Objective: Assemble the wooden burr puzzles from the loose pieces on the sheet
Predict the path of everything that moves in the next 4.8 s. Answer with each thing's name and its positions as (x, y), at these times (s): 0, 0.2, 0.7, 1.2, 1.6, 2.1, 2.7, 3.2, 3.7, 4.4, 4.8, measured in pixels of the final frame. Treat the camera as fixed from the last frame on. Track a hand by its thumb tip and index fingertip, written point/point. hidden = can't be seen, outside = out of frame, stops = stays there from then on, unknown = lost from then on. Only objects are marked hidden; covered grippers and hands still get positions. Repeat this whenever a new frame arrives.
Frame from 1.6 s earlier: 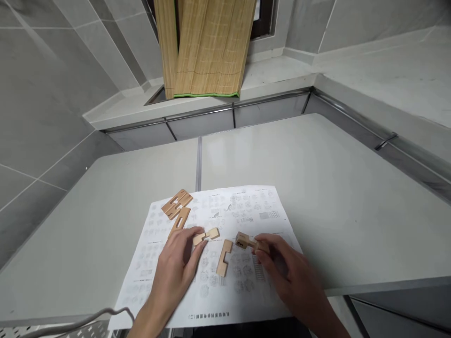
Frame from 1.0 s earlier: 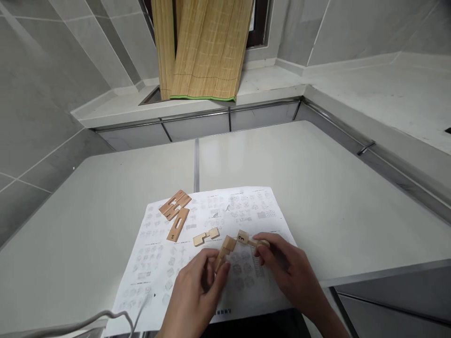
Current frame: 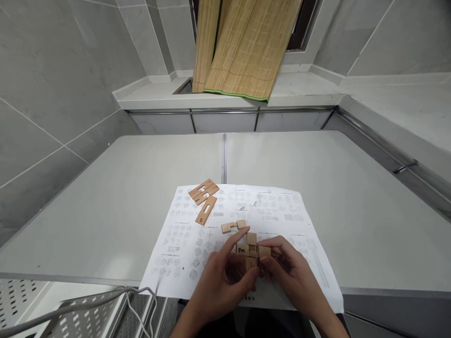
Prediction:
light notched wooden block marked 3: (254, 251) (253, 252) (254, 256) (253, 252) (234, 239) (225, 232) (229, 238) (243, 245) (251, 253) (289, 213) (300, 194)
light notched wooden block marked 2: (233, 226) (233, 226) (233, 226) (233, 226) (235, 225) (256, 226) (246, 240) (254, 251) (259, 258) (290, 214) (298, 194)
light wooden block with wide notch: (252, 252) (253, 256) (257, 266) (256, 263) (239, 249) (229, 238) (237, 245) (250, 253) (258, 266) (291, 215) (302, 196)
left hand: (257, 269)/(249, 228) (257, 274)/(250, 234) (265, 293)/(255, 248) (263, 292)/(251, 242) (247, 270)/(228, 231) (237, 253)/(217, 226) (245, 265)/(229, 227) (257, 280)/(241, 236) (264, 296)/(248, 244) (254, 277)/(249, 244) (254, 272)/(255, 260)
right hand: (261, 253)/(258, 249) (260, 252)/(258, 254) (262, 242)/(261, 251) (268, 235)/(262, 240) (248, 233)/(234, 224) (267, 225)/(257, 236) (251, 236)/(240, 252) (256, 248)/(246, 268) (260, 252)/(253, 255) (297, 210)/(308, 235) (309, 193)/(315, 214)

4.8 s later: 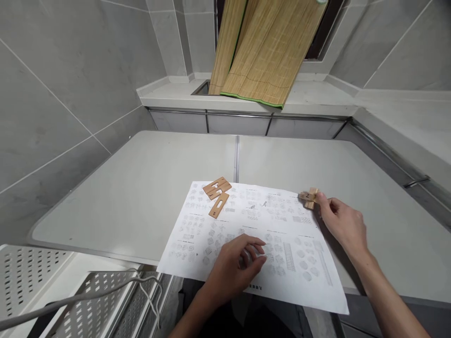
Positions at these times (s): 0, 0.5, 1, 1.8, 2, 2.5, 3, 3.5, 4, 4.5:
flat brown wooden piece with closed slot: (219, 206) (219, 206) (219, 206) (219, 206) (215, 207) (215, 214) (203, 217) (197, 213) (208, 217) (217, 220)
flat brown wooden piece with notched slot: (220, 191) (220, 191) (220, 191) (220, 191) (220, 191) (220, 191) (217, 197) (218, 204) (219, 221) (224, 230)
left hand: (264, 259)/(265, 249) (262, 250)/(263, 249) (262, 250)/(264, 249) (244, 238)/(247, 241) (210, 213)/(208, 214) (210, 215)/(207, 232) (192, 221)/(199, 232) (186, 219)/(195, 228) (200, 226)/(206, 227) (206, 230)/(215, 216)
right hand: (319, 195)/(323, 216) (319, 229)/(325, 250) (317, 227)/(320, 245) (316, 228)/(315, 239) (315, 228)/(316, 240) (281, 222)/(284, 229) (221, 195)/(223, 189) (221, 205)/(227, 205) (221, 227)/(228, 236) (227, 236)/(234, 247)

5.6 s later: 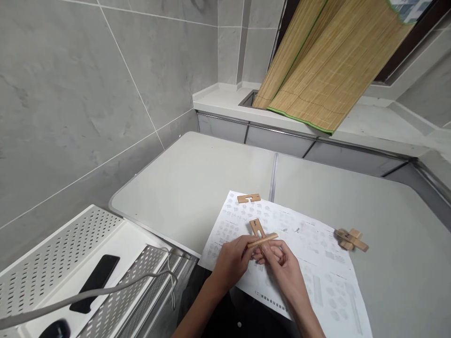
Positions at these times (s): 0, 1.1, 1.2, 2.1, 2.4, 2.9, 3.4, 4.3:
flat brown wooden piece with closed slot: (263, 241) (270, 242) (271, 241) (285, 237) (287, 237) (286, 238) (284, 242) (277, 252)
flat brown wooden piece with notched slot: (260, 236) (268, 236) (270, 236) (286, 231) (287, 231) (283, 234) (280, 238) (283, 250)
flat brown wooden piece with T-shaped slot: (249, 198) (251, 198) (249, 200) (280, 244) (282, 244) (283, 246) (279, 247) (287, 251)
left hand: (253, 247)/(260, 242) (247, 201)/(245, 200) (245, 202)/(244, 204) (275, 239)/(272, 242) (276, 238)/(274, 242) (274, 237)/(271, 241) (270, 237)/(268, 242) (274, 237)/(274, 249)
right hand: (263, 246)/(262, 249) (274, 245)/(269, 248) (274, 246)/(270, 248) (289, 243)/(283, 242) (289, 244)/(283, 242) (287, 247)/(280, 245) (283, 250)/(269, 247) (287, 262)/(280, 277)

